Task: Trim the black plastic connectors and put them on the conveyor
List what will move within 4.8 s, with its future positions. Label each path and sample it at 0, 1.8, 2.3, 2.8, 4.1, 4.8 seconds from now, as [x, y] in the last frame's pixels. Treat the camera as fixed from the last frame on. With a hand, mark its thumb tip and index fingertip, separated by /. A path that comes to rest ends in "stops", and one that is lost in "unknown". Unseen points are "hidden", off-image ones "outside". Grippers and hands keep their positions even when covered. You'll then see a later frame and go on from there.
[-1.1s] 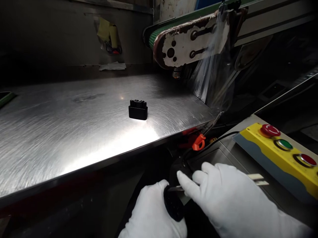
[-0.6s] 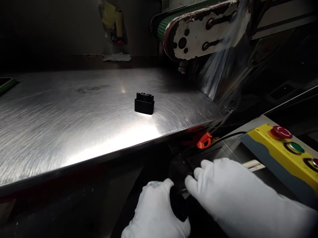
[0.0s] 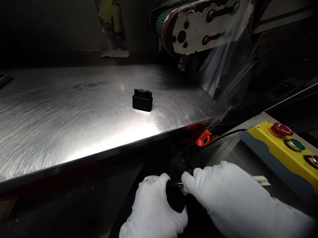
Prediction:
cream-handled trimming knife: [221, 183] [203, 197] [207, 142] [183, 95] hidden hidden
black plastic connector: [175, 196] [159, 191] [129, 158] [88, 112] hidden hidden
left hand: [184, 192]/[179, 202] [172, 193]/[168, 191] unknown
right hand: [199, 195]/[190, 193] [184, 190]/[174, 181] [188, 134]/[177, 139] [141, 90]/[147, 73] unknown

